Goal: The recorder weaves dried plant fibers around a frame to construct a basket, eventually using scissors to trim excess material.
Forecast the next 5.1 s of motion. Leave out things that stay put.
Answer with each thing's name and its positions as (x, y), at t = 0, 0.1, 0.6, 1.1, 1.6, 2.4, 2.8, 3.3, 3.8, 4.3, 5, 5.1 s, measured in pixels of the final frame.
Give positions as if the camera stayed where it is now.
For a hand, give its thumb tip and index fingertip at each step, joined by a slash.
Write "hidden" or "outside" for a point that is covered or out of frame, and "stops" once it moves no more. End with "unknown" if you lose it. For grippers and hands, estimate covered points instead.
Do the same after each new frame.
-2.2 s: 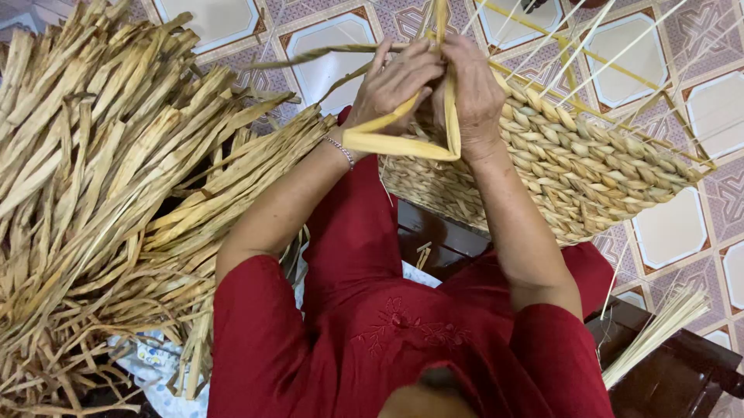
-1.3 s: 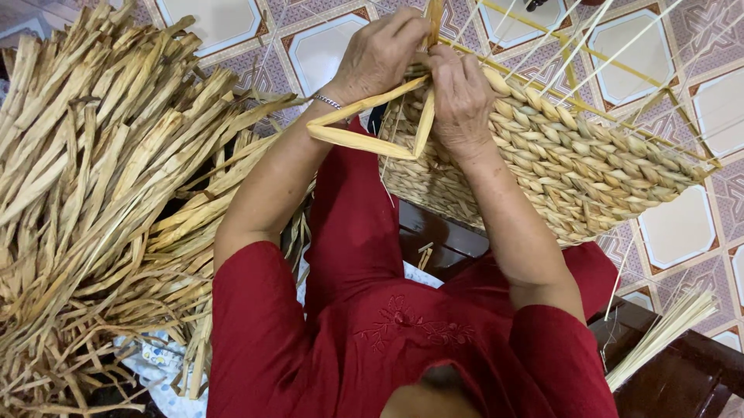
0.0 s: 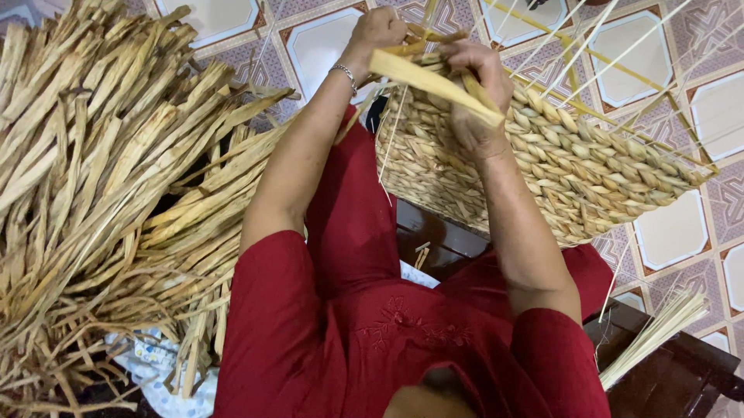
woven basket on yellow wire frame: (541, 145) (541, 145) (541, 149) (537, 149) (540, 152) (538, 150) (539, 146) (526, 141) (519, 139) stops
long wide golden fiber strand: (430, 81) (436, 86) (469, 59) (468, 71) (380, 50) (364, 26) (367, 5) (410, 128) (506, 164) (500, 171) (491, 171) (485, 176)
olive-tan fiber strands: hidden hidden (369, 87) (369, 87) (369, 87) (369, 87) (369, 87) (369, 87) (325, 56) (323, 21) (344, 26) (371, 11)
left hand: (399, 19)/(395, 30) (405, 16)/(399, 22) (372, 20)/(374, 4) (415, 61)/(428, 57) (349, 33)/(355, 21) (387, 23)/(388, 25) outside (421, 135)/(416, 136) (406, 79)/(389, 60) (416, 37)/(408, 43) (393, 31)/(393, 41) (393, 31)/(393, 39)
right hand: (458, 61)/(455, 59) (460, 63)/(459, 65) (475, 78)/(453, 44) (466, 66)/(455, 53) (445, 63)/(444, 68) (450, 74)/(452, 60) (454, 77)/(449, 70) (438, 76)/(415, 94) (485, 83)/(483, 84) (481, 98)/(477, 101) (477, 98)/(471, 99) (473, 102)/(468, 102)

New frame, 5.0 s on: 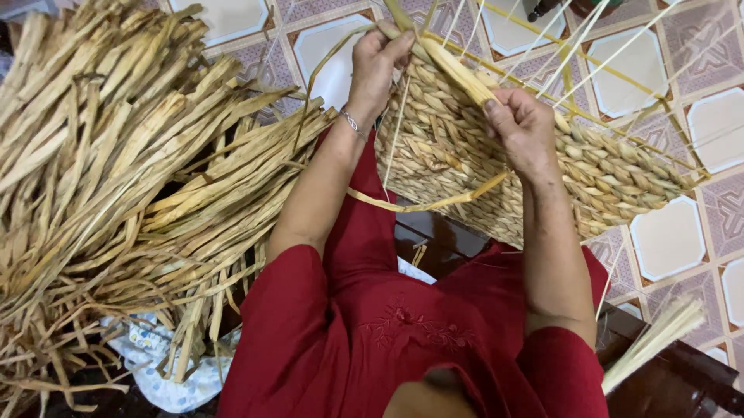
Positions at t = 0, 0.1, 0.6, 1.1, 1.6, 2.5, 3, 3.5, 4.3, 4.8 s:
woven basket on yellow wire frame: (523, 145) (526, 147) (528, 143) (530, 147) (532, 149) (535, 146) (539, 145) (540, 143) stops
long wide golden fiber strand: (500, 178) (494, 182) (476, 195) (442, 205) (467, 194) stops
olive-tan fiber strands: (360, 30) (387, 17) (416, 8) hidden hidden hidden (519, 79) (486, 23) outside (479, 105)
left hand: (408, 37)/(407, 47) (408, 37)/(407, 45) (416, 24)/(415, 12) (423, 22)/(423, 49) (433, 34)/(439, 44) (472, 59)/(477, 60) (463, 88)/(475, 62) (459, 8)/(460, 14) outside (405, 88)/(438, 31)
right hand: (488, 105)/(482, 106) (484, 110)/(479, 109) (462, 129)/(460, 124) (421, 137)/(422, 127) (453, 30)/(468, 37) (488, 101)/(493, 100) (486, 108)/(491, 105) (494, 80)/(512, 84) (479, 77)/(472, 81) (462, 71)/(454, 79)

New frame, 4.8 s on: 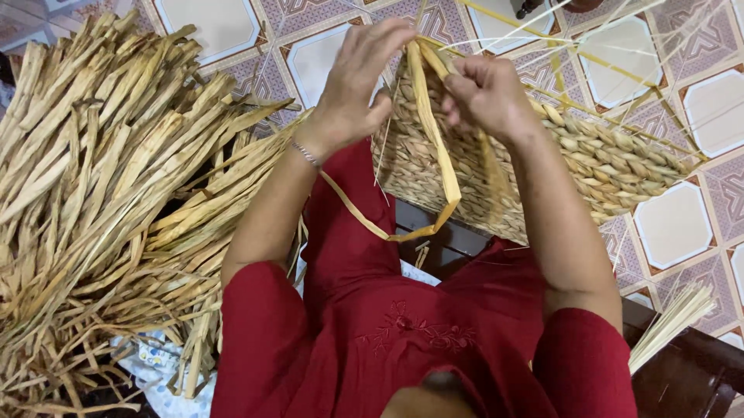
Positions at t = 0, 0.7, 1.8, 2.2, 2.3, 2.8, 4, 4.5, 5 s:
long wide golden fiber strand: (453, 200) (528, 157) (653, 186) (639, 190) (616, 189) (571, 189) (528, 194) (476, 117) (476, 93)
olive-tan fiber strands: (465, 110) (422, 98) (411, 136) (411, 136) (411, 136) (411, 136) (516, 72) (488, 73) (501, 86)
left hand: (391, 98)/(418, 40) (428, 57)/(439, 44) (429, 69)/(439, 47) (433, 69)/(455, 45) (428, 61)/(436, 46) (429, 40)/(428, 29) (465, 76)/(451, 64) (447, 64)/(441, 64) (450, 41)/(468, 18)
right hand: (447, 77)/(440, 84) (401, 117)/(418, 121) (490, 75)/(513, 78) (513, 77)/(515, 86) (498, 84)/(510, 79) (453, 86)/(469, 95) (510, 72)/(512, 72) (477, 67)/(499, 71) (486, 115)/(496, 98)

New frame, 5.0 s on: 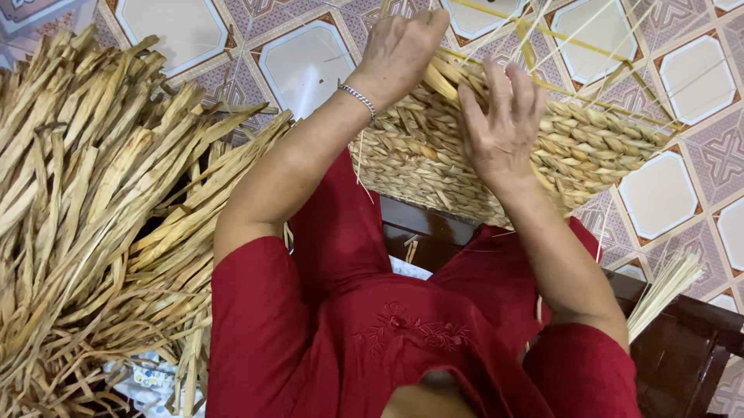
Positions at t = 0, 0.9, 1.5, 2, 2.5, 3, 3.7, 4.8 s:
long wide golden fiber strand: (448, 87) (576, 111) (532, 158) (492, 97) (478, 186) (485, 182) (464, 195) (557, 110)
olive-tan fiber strands: (465, 79) (455, 128) (449, 100) (487, 76) (496, 83) (484, 75) (495, 88) (497, 108)
left hand: (420, 36)/(435, 11) (434, 69)/(439, 52) (445, 36)/outside (448, 52)/(473, 46) (463, 91)/(457, 69) (446, 85)/(447, 82) (465, 44)/(488, 5) (479, 88)/(471, 81)
right hand: (460, 108)/(467, 90) (475, 74)/(497, 64) (448, 110)/(473, 100) (504, 89)/(511, 88) (504, 80)/(518, 88) (480, 73)/(504, 78) (487, 110)/(508, 105) (510, 88)/(527, 80)

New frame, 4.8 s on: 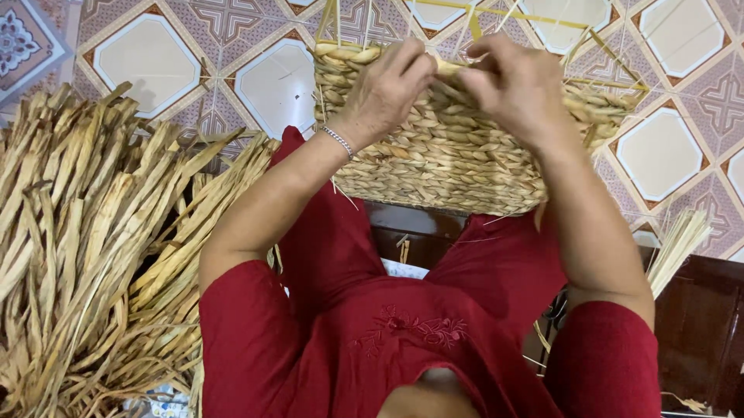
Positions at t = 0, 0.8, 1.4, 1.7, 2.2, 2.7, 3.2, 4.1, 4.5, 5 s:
woven basket on yellow wire frame: (463, 116) (460, 115) (462, 113) (461, 114) (463, 113) (458, 112) (450, 118) (444, 122) stops
long wide golden fiber strand: (511, 84) (478, 94) (500, 108) (492, 135) (492, 143) (493, 154) (484, 198) (464, 212) (435, 91) (467, 154)
olive-tan fiber strands: (453, 93) (455, 103) (454, 87) (453, 80) (453, 67) (464, 79) hidden hidden hidden hidden
thin pale fiber strand: hidden hidden hidden hidden hidden hidden hidden (209, 174) (254, 174) (430, 142)
left hand: (432, 77)/(422, 72) (427, 40)/(432, 1) (415, 71)/(449, 47) (448, 100)/(447, 72) (440, 81)/(435, 78) (443, 48)/(440, 35) (443, 16)/(434, 20) (216, 175)/(212, 179) (297, 149)/(295, 142) (374, 161)/(364, 160)
right hand: (461, 71)/(478, 60) (467, 71)/(484, 76) (454, 85)/(463, 68) (460, 69)/(481, 67) (462, 63)/(489, 65) (475, 79)/(490, 85) (443, 98)/(439, 73) (426, 101)/(415, 72) (428, 110)/(425, 101) (525, 115)/(509, 112)

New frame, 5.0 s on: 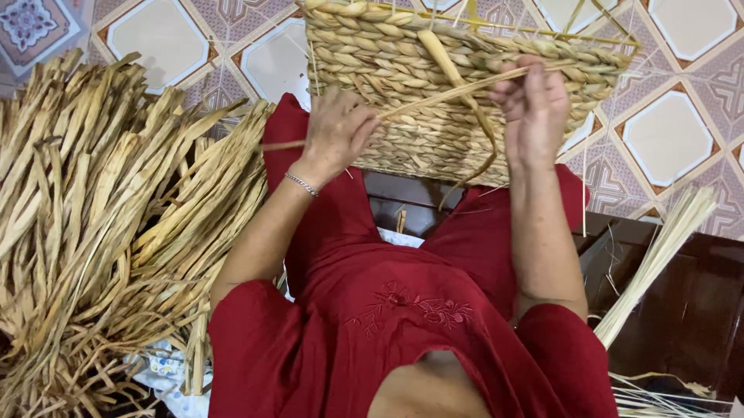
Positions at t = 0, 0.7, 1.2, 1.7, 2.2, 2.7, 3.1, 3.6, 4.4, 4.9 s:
long wide golden fiber strand: (474, 107) (474, 107) (474, 107) (474, 107) (438, 66) (450, 71) (464, 15) (577, 82) (512, 35) outside
olive-tan fiber strands: hidden hidden hidden hidden hidden (475, 7) (480, 43) (480, 44) (480, 44) (464, 62)
thin pale fiber strand: (436, 99) (492, 150) (557, 66) (388, 79) (421, 55) (520, 70) (482, 65) (491, 92) (482, 105) (455, 30)
left hand: (380, 120)/(370, 119) (423, 167)/(452, 153) (413, 74)/(413, 51) (420, 31)/(415, 35) (430, 29)/(425, 25) (440, 15)/outside (423, 40)/(453, 15) (444, 33)/(451, 14) (445, 22)/(450, 11) (436, 23)/(439, 12)
right hand: (533, 67)/(518, 66) (525, 135)/(536, 103) (573, 74)/(568, 79) (457, 32)/(460, 30) (440, 32)/(452, 32) (452, 93)/(471, 76) (504, 5)/outside (513, 23)/(525, 22) (492, 34)/(510, 37) (462, 28)/(465, 25)

